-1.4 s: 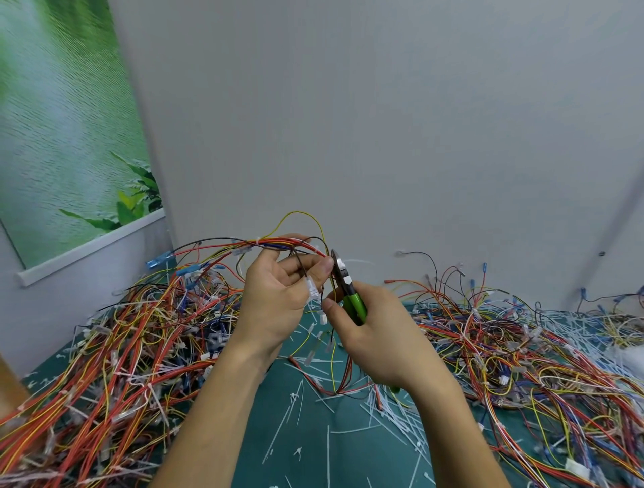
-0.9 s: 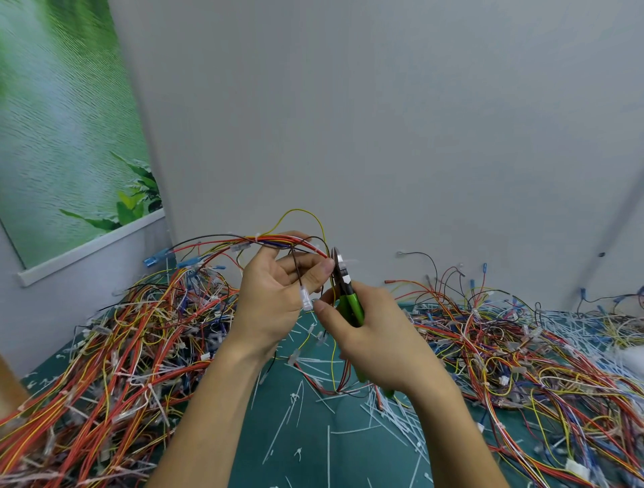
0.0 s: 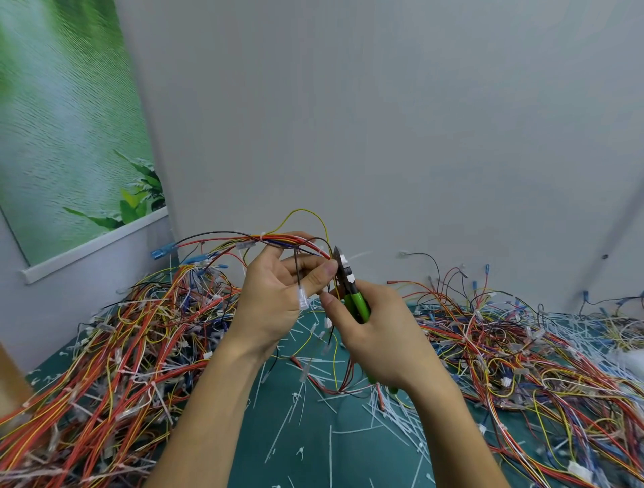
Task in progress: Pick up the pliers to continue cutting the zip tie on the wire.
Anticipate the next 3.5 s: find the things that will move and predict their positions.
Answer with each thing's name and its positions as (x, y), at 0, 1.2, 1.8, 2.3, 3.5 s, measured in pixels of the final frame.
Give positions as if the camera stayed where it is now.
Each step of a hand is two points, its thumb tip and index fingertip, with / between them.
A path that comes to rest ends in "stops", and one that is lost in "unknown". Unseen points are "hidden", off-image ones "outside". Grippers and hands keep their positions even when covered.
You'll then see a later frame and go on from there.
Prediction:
green-handled cutting pliers: (352, 298) (346, 301) (384, 283) (402, 284) (413, 271)
multicolored wire harness: (289, 240) (281, 238) (287, 238) (286, 240) (302, 244)
left hand: (333, 267)/(317, 238) (325, 260)/(307, 235) (322, 263)/(315, 238) (301, 261)/(292, 256) (358, 284)/(326, 246)
right hand: (322, 294)/(344, 322) (315, 302)/(327, 319) (331, 283)/(348, 280) (367, 270)/(366, 281) (370, 272)/(381, 267)

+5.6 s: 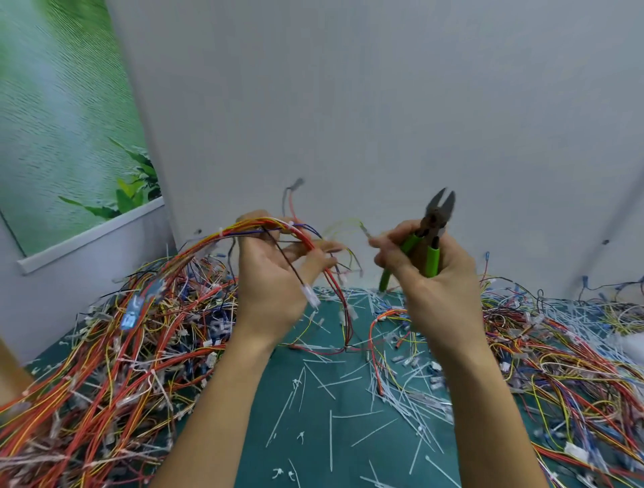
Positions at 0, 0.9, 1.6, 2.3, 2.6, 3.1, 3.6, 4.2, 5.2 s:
green-handled cutting pliers: (423, 241) (380, 318) (382, 321) (412, 309) (435, 262) (411, 259) (407, 259) (406, 266) (413, 266)
multicolored wire harness: (272, 223) (242, 227) (249, 233) (277, 221) (284, 225) (310, 240) (317, 252) (310, 242) (310, 237)
left hand: (322, 251)/(294, 230) (254, 224)/(246, 221) (266, 231)/(254, 234) (315, 234)/(303, 228) (326, 241)/(322, 236) (359, 258)/(338, 245) (361, 262)/(349, 252) (358, 254)/(340, 243) (357, 265)/(348, 249)
right hand: (379, 243)/(389, 239) (354, 360)/(361, 336) (362, 332)/(368, 338) (395, 302)/(391, 310) (409, 240)/(405, 252) (369, 254)/(379, 252) (368, 253)/(379, 261) (376, 248)/(376, 259) (381, 244)/(383, 260)

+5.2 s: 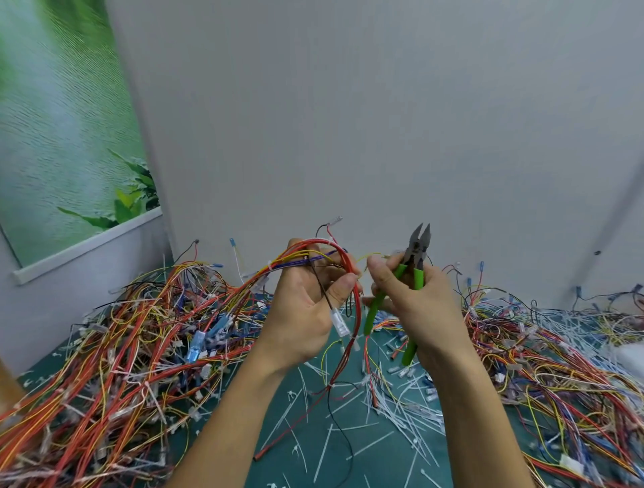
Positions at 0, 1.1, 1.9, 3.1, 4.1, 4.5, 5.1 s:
green-handled cutting pliers: (406, 278) (414, 264) (413, 277) (391, 317) (375, 306) (348, 293) (357, 298)
multicolored wire harness: (305, 250) (309, 251) (286, 235) (278, 230) (285, 232) (274, 229) (272, 228)
left hand: (351, 277)/(343, 261) (363, 271)/(347, 258) (328, 254)/(305, 249) (311, 245)/(301, 246) (322, 250)/(306, 259) (306, 237)/(300, 256) (303, 236)/(302, 250)
right hand: (374, 256)/(377, 272) (375, 259)/(391, 253) (429, 246)/(431, 258) (384, 330)/(338, 308) (356, 319)/(344, 322) (322, 293)/(321, 307) (336, 303)/(334, 320)

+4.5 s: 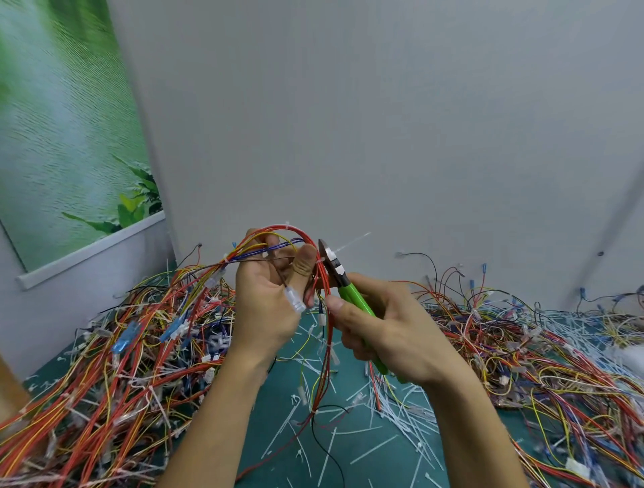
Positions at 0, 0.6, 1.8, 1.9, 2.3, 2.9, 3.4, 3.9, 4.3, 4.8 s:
green-handled cutting pliers: (351, 297) (360, 302) (408, 280) (396, 283) (390, 313) (396, 292) (391, 292) (367, 294) (408, 276) (407, 277)
multicolored wire harness: (277, 233) (275, 232) (279, 242) (279, 243) (273, 248) (268, 258) (274, 255) (278, 242) (294, 228) (320, 279)
left hand: (309, 240)/(303, 260) (306, 240)/(304, 254) (297, 259)/(292, 259) (309, 252)/(292, 265) (286, 241)/(292, 257) (289, 249)/(273, 267) (295, 248)/(291, 257) (272, 236)/(290, 229) (267, 241)/(283, 242) (302, 301)/(293, 330)
right hand: (326, 297)/(325, 310) (339, 306)/(338, 324) (381, 288)/(371, 270) (369, 298)/(359, 277) (363, 335)/(353, 314) (360, 308)/(364, 284) (364, 295)/(358, 284) (346, 303)/(341, 291) (378, 280)/(379, 261) (374, 278)/(380, 258)

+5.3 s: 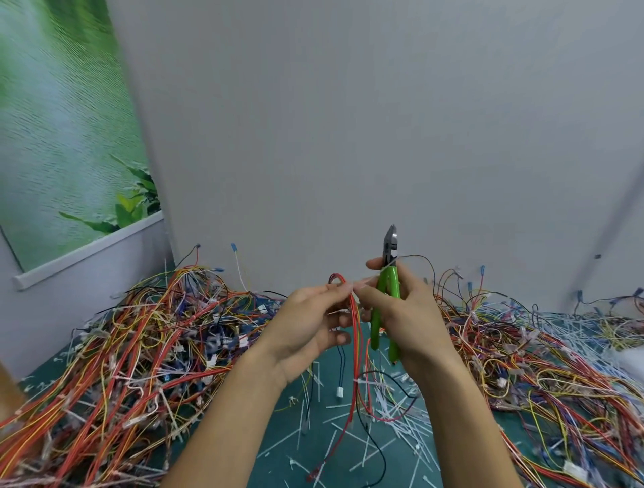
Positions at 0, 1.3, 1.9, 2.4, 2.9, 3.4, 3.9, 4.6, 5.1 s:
green-handled cutting pliers: (388, 284) (456, 278) (393, 311) (392, 310) (389, 312) (386, 315) (376, 314) (370, 305) (364, 303)
multicolored wire harness: (339, 282) (303, 251) (306, 247) (310, 248) (309, 248) (309, 248) (309, 251) (318, 249) (312, 247)
left hand: (353, 286)/(369, 289) (329, 265)/(331, 268) (322, 259)/(340, 264) (326, 259)/(343, 265) (325, 259)/(340, 267) (323, 260)/(341, 252) (329, 264)/(344, 253) (329, 260)/(346, 268) (327, 258)/(343, 272)
right hand: (355, 284)/(363, 265) (485, 240)/(459, 260) (382, 321)/(342, 302) (380, 319)/(342, 303) (379, 321)/(341, 308) (367, 316)/(368, 327) (356, 336)/(343, 322) (351, 331)/(329, 295) (342, 321)/(324, 294)

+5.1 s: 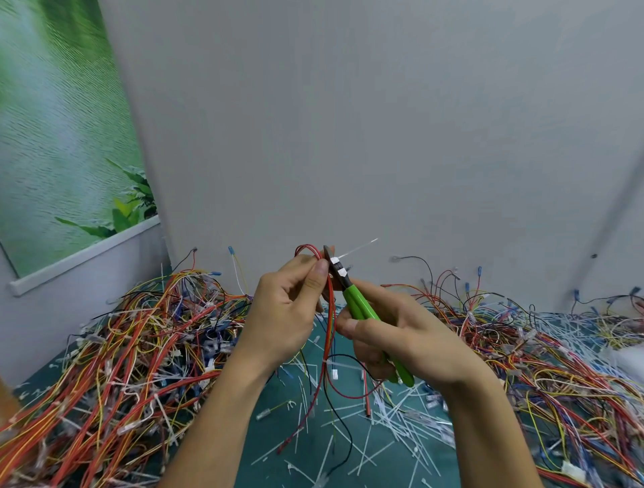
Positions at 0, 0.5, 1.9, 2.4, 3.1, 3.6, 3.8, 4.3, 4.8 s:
green-handled cutting pliers: (359, 306) (355, 305) (350, 302) (347, 301) (346, 303) (347, 298) (389, 281) (352, 315) (378, 277)
multicolored wire harness: (308, 251) (304, 249) (304, 249) (301, 249) (297, 251) (291, 247) (272, 252) (272, 250) (300, 258)
left hand: (322, 261)/(339, 275) (322, 260)/(338, 276) (326, 268)/(332, 289) (324, 270)/(335, 283) (321, 273)/(333, 293) (324, 265)/(329, 281) (311, 258)/(317, 274) (283, 249)/(302, 261) (340, 284)/(343, 280)
right hand: (338, 324)/(319, 297) (335, 320)/(315, 287) (329, 306)/(322, 302) (319, 310)/(318, 296) (321, 316)/(320, 299) (322, 298)/(322, 296) (356, 274)/(362, 278) (332, 334)/(324, 317) (347, 292)/(348, 271)

